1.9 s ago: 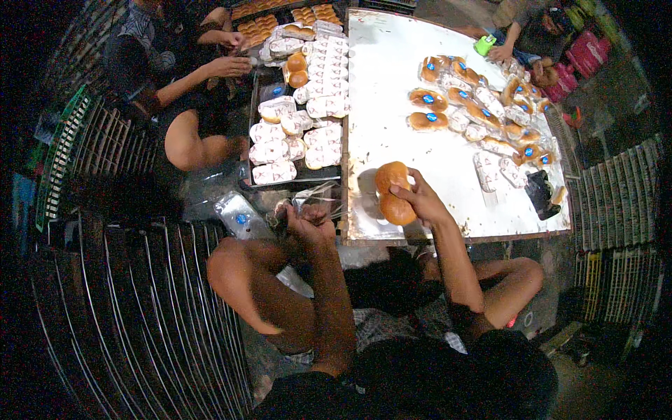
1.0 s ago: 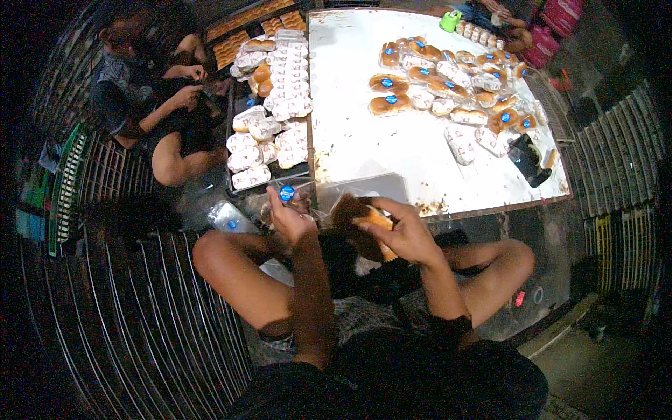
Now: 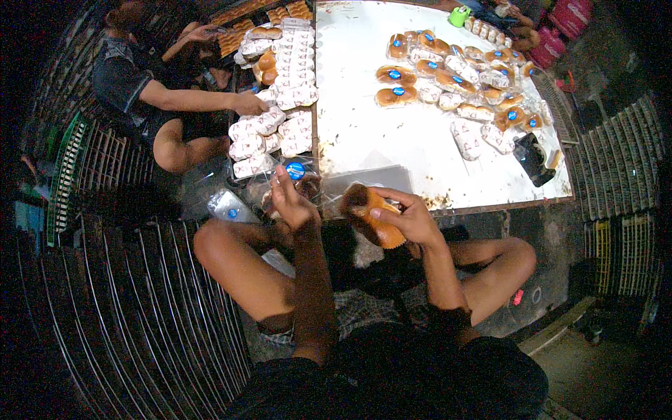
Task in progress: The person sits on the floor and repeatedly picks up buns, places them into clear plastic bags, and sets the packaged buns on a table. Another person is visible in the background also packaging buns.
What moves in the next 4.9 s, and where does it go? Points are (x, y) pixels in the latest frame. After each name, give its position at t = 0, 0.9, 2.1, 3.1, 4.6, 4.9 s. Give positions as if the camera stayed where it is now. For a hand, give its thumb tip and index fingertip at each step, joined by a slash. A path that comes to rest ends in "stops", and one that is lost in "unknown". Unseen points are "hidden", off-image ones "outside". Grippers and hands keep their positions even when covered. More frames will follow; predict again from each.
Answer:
golden double bun in paper liner: (373, 215) (368, 209) (351, 192) (394, 184) hidden hidden
clear plastic bag with blue label: (292, 181) (320, 160) (328, 163) (391, 185) hidden hidden
clear plastic bag with blue label: hidden hidden hidden hidden (306, 192) (270, 200)
left hand: (275, 170)/(288, 170) (342, 178)/(341, 168) (348, 179)/(348, 169) (356, 186)/(362, 191) (278, 178)/(285, 185) (250, 198)/(258, 193)
right hand: (374, 212)/(372, 191) (370, 209)/(374, 185) (354, 217)/(369, 187) (426, 157)/(422, 157) (352, 183)/(355, 208) (299, 157)/(297, 136)

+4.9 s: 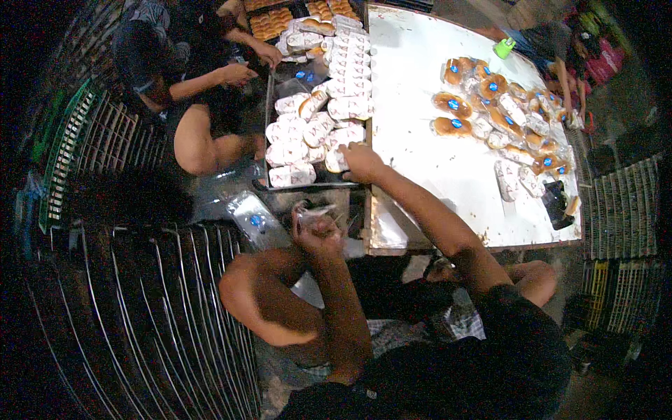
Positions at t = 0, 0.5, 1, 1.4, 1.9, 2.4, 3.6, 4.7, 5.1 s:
golden double bun in paper liner: (339, 159) (358, 145) (454, 224) (464, 252) (443, 256) (425, 253) (427, 255) (439, 254) (436, 256)
clear plastic bag with blue label: (315, 218) (317, 212) (335, 215) (346, 216) (357, 219) (340, 209) (352, 207) (388, 193) (392, 189)
left hand: (292, 213)/(302, 209) (295, 215)/(308, 217) (303, 208)/(320, 209) (315, 205)/(332, 208) (328, 205)/(339, 201) (344, 205)/(347, 199) (381, 205)/(380, 201) (431, 222)/(420, 208) (435, 227)/(423, 212)
right hand: (347, 174)/(347, 151) (364, 134)/(352, 138) (449, 226)/(461, 190) (467, 250)/(471, 219) (447, 249)/(445, 225) (428, 250)/(434, 225) (429, 253)/(432, 232) (442, 243)/(447, 229) (436, 243)/(443, 230)

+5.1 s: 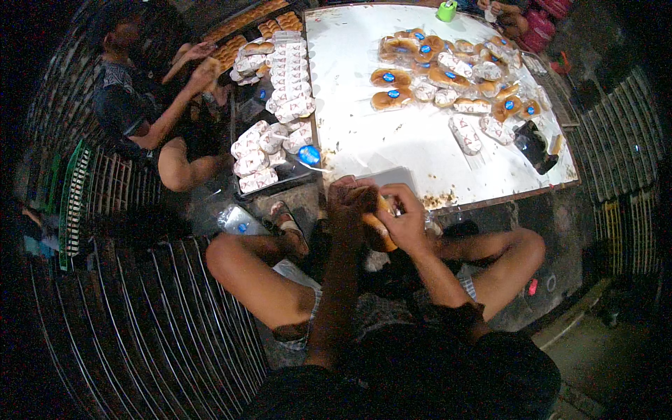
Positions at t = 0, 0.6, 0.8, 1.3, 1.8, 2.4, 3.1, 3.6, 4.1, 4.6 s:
golden double bun in paper liner: (375, 218) (360, 210) (363, 208) (361, 204) (353, 208) (360, 206) (349, 197) (352, 209) (342, 199) (336, 189)
clear plastic bag with blue label: (319, 167) (294, 177) (298, 167) (300, 175) (305, 168) (307, 168) (308, 168) (306, 183) (311, 175) (316, 170)
left hand: (371, 191)/(358, 181) (341, 188)/(339, 183) (347, 187)/(350, 177) (361, 195)/(361, 184) (352, 192)/(356, 189) (327, 184)/(336, 169) (330, 188)/(354, 179) (307, 187)/(323, 172) (332, 187)/(338, 177) (333, 195)/(347, 183)
right hand: (376, 207)/(381, 193) (363, 222)/(366, 198) (365, 221)/(368, 192) (366, 218)/(377, 185) (364, 219)/(367, 196) (363, 221)/(377, 196) (365, 224)/(372, 190) (369, 229)/(369, 199) (363, 228)/(362, 198) (358, 221)/(359, 200)

